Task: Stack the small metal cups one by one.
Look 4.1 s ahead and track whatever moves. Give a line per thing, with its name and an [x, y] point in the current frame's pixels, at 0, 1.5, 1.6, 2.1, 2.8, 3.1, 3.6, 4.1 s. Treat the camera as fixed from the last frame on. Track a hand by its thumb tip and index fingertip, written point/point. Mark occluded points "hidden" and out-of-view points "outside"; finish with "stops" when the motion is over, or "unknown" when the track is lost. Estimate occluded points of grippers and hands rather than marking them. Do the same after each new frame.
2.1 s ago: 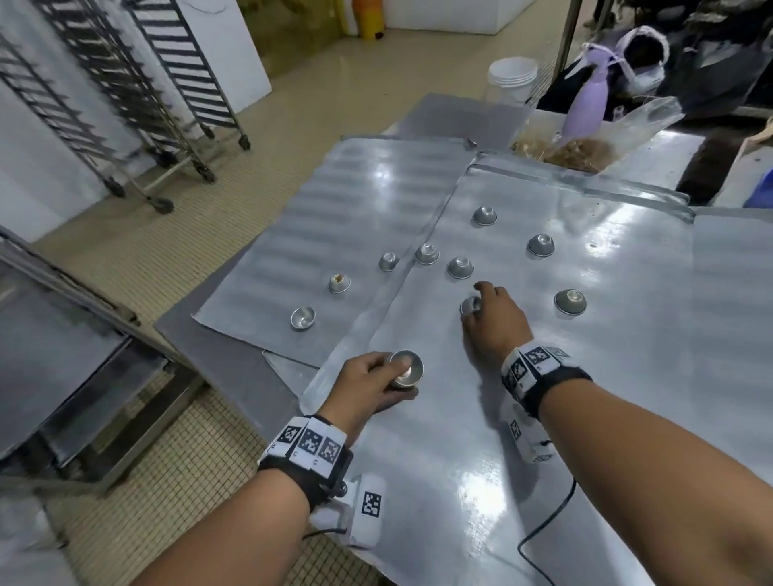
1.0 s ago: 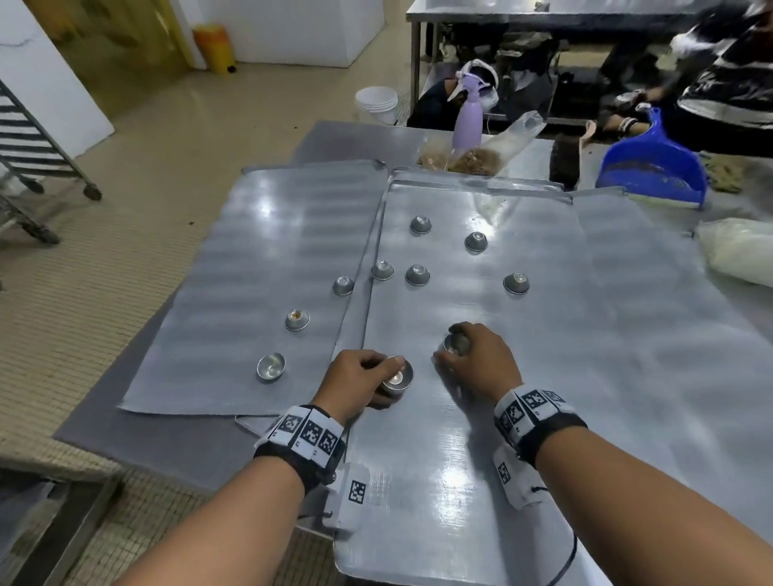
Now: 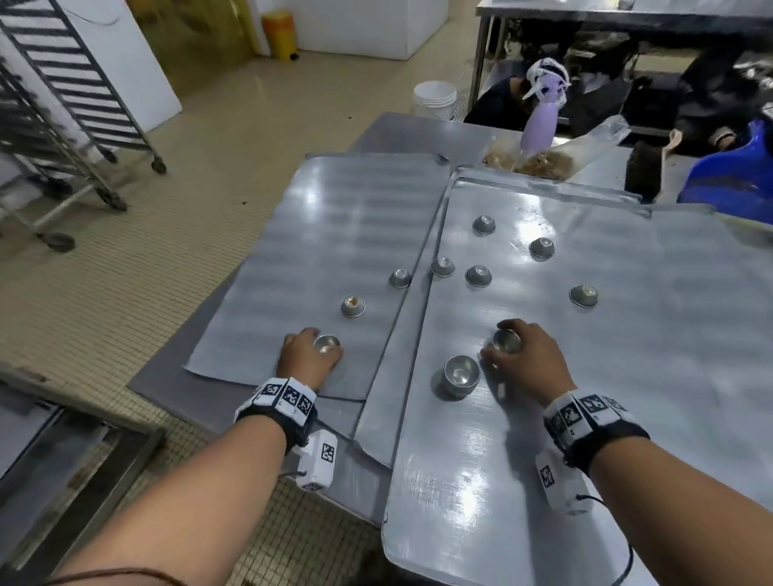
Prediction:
small metal cup: [506, 342] [365, 321] [345, 326] [290, 338] [290, 344] [291, 344] [281, 345] [280, 348]
small metal cup: [353, 307] [353, 307] [353, 307] [352, 306] [366, 313] [362, 318] [351, 326] [352, 334]
left hand: [343, 349]/[323, 336] [347, 311]/[368, 311] [331, 317]/[349, 316] [280, 326]/[291, 332] [283, 330]/[295, 339] [285, 335]/[295, 341] [280, 340]/[287, 343] [287, 351]/[290, 348]
right hand: [486, 350]/[497, 328] [349, 340]/[352, 302] [328, 346]/[335, 302] [332, 311]/[339, 309] [349, 312]/[352, 305] [351, 318]/[351, 317] [332, 329]/[334, 326] [332, 339]/[338, 320]

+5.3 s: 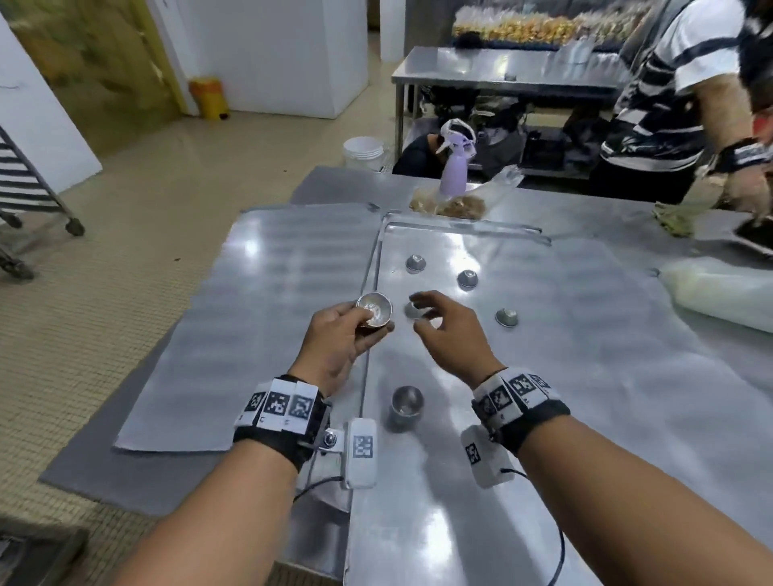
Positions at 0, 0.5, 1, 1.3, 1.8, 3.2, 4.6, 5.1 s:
small metal cup: [373, 309] [489, 339] [503, 368] [508, 373] [518, 380] hidden hidden hidden
small metal cup: [414, 311] [414, 311] [414, 311] [414, 311] [414, 311] [417, 309] [381, 322] [362, 331]
small metal cup: [507, 317] [507, 317] [515, 327] [537, 347] [544, 361] [373, 336] hidden hidden
left hand: [370, 313]/[380, 313] [489, 345]/[496, 346] [501, 371]/[505, 372] [508, 377]/[510, 376] [532, 385]/[526, 386] [367, 331]/[374, 336] [355, 311]/[377, 317] [353, 325]/[365, 328]
right hand: [417, 320]/[411, 299] [529, 321]/[530, 305] [522, 332]/[521, 312] [538, 357]/[542, 348] [543, 368]/[542, 345] [416, 317]/[418, 303] [375, 339]/[375, 307] [380, 299]/[384, 293]

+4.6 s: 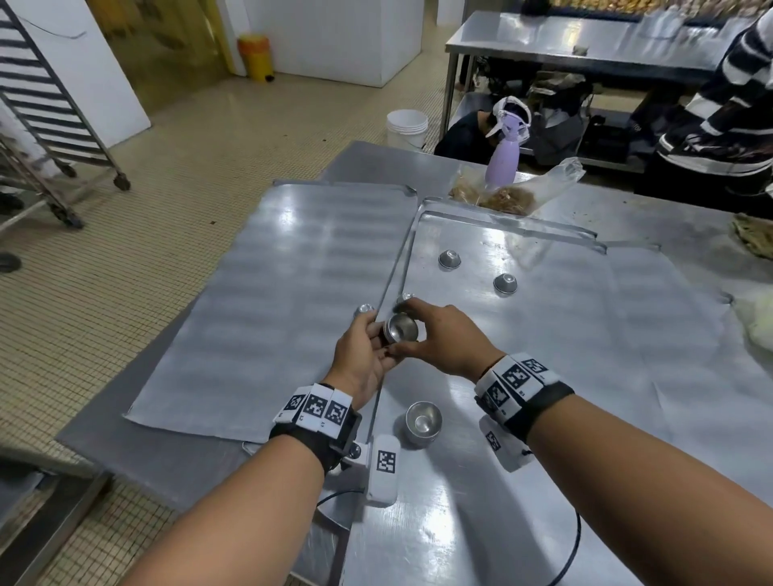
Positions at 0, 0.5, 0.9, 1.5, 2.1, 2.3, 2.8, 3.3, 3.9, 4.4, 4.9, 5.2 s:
small metal cup: [364, 311] [364, 311] [364, 311] [364, 311] [364, 311] [364, 311] [364, 311] [364, 311] [353, 306] [351, 300] [350, 295] [345, 288]
small metal cup: [407, 302] [407, 302] [406, 305] [427, 318] [444, 337] [420, 313] [347, 310] [330, 324] [328, 328] [319, 331] [321, 329] hidden
small metal cup: [401, 329] [379, 335] [371, 340] [381, 336] [385, 345] [386, 339] hidden hidden hidden hidden hidden hidden
left hand: [374, 314]/[397, 323] [371, 327]/[383, 332] [362, 334]/[373, 339] [372, 330]/[382, 335] [367, 326]/[383, 343] [357, 314]/[384, 336] [319, 292]/[355, 309] [304, 304]/[333, 322] [303, 309]/[330, 325] [293, 311]/[321, 327] [299, 312]/[320, 327] [317, 294]/[336, 298]
right hand: [392, 347]/[396, 311] [403, 302]/[409, 295] [408, 314]/[401, 289] [420, 326]/[428, 312] [433, 344]/[443, 330] [409, 329]/[418, 304] [340, 303]/[352, 282] [357, 304]/[358, 290] [355, 304]/[352, 298] [349, 306]/[348, 301] [339, 310]/[345, 298] [333, 304]/[337, 273]

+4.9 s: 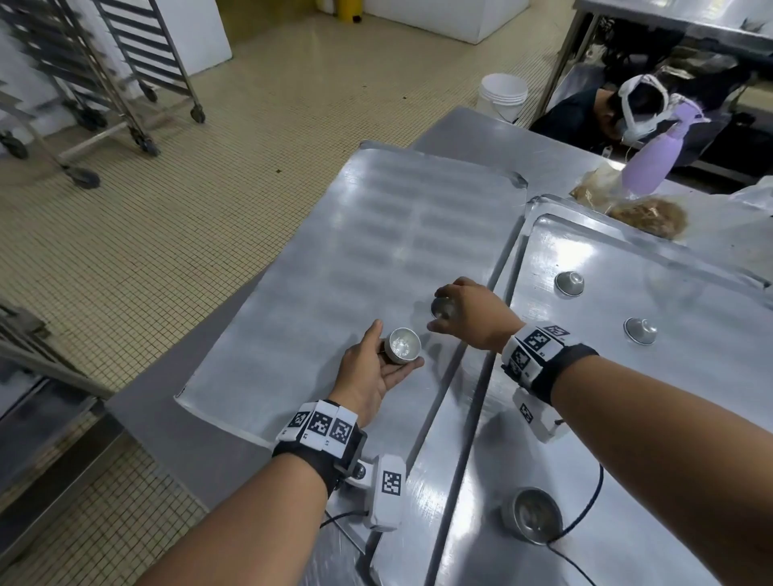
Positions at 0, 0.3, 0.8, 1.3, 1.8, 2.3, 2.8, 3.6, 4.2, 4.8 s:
small metal cup: [443, 308] [458, 315] [634, 386] [655, 413] [637, 398] [674, 437] [703, 485] hidden hidden hidden
small metal cup: [569, 284] [569, 284] [569, 284] [569, 284] [569, 284] [569, 284] [569, 284] [569, 284] [560, 289] [584, 350]
small metal cup: [640, 330] [640, 330] [640, 330] [640, 330] [639, 333] [710, 419] outside [540, 363] [501, 344] [516, 362]
left hand: [383, 322]/[401, 341] [418, 313]/[440, 322] [613, 357]/[625, 374] [656, 416]/[653, 413] [644, 398]/[631, 393] [683, 439]/[662, 431] [694, 462]/[688, 470] [543, 369]/[540, 368] [501, 344]/[502, 345] [517, 362]/[513, 363]
right hand: [427, 325]/[434, 308] [441, 335]/[446, 290] [656, 424]/[638, 335] [686, 354]/[685, 329] [643, 338]/[641, 323] [705, 426]/[706, 425] [766, 494]/[768, 446] [596, 385]/[598, 334] [566, 293]/[566, 290] [573, 365]/[572, 361]

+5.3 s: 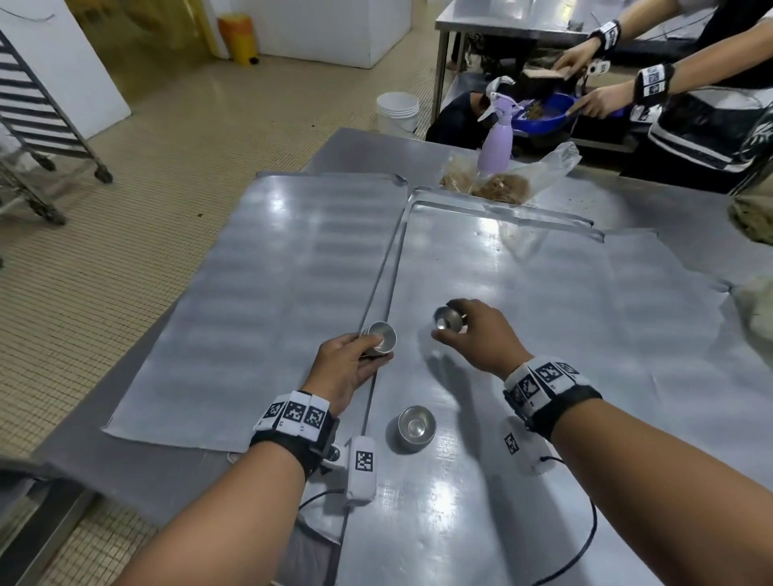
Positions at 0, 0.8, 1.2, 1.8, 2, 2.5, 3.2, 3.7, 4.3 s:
stack of small metal cups: [415, 426] hidden hidden [423, 421] [461, 425] [725, 544] outside outside outside
small metal cup: [448, 319] [454, 405] [521, 451] [546, 453] [569, 462] outside outside outside outside
left hand: [381, 339]/[382, 341] [414, 392]/[440, 406] [467, 431]/[493, 452] [441, 455]/[424, 401] [471, 452]/[459, 419] outside/[726, 545] outside outside outside
right hand: [435, 333]/[444, 313] [443, 438]/[443, 381] [506, 491]/[505, 431] [526, 478]/[536, 435] [547, 485]/[556, 446] outside outside outside outside

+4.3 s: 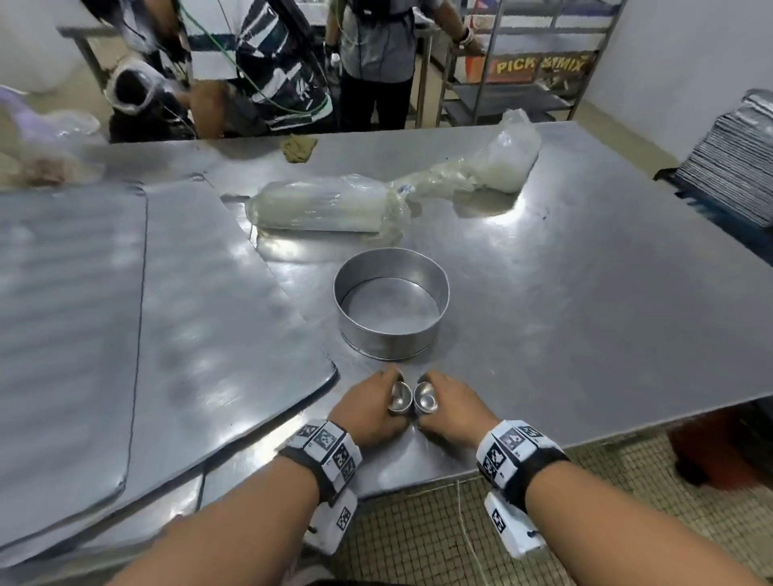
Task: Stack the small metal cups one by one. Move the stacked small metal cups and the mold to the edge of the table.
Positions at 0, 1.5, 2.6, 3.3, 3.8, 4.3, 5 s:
stack of small metal cups: [400, 396] [412, 437] [412, 437] hidden hidden hidden hidden
small metal cup: [425, 396] [431, 419] stops
round metal cake mold: [391, 302] [393, 304] [420, 353] [364, 337] stops
flat metal baking sheet: [42, 324] [42, 324] [42, 324] [42, 324] outside outside [62, 336]
left hand: [412, 415]/[402, 390] [392, 350]/[377, 320] [375, 365]/[357, 344] [163, 379]/[138, 357] outside outside outside
right hand: [418, 418]/[421, 388] [431, 332]/[429, 315] [456, 344]/[463, 311] [249, 317]/[266, 303] [61, 413]/[121, 366] [106, 390]/[159, 353] [184, 324]/[232, 322]

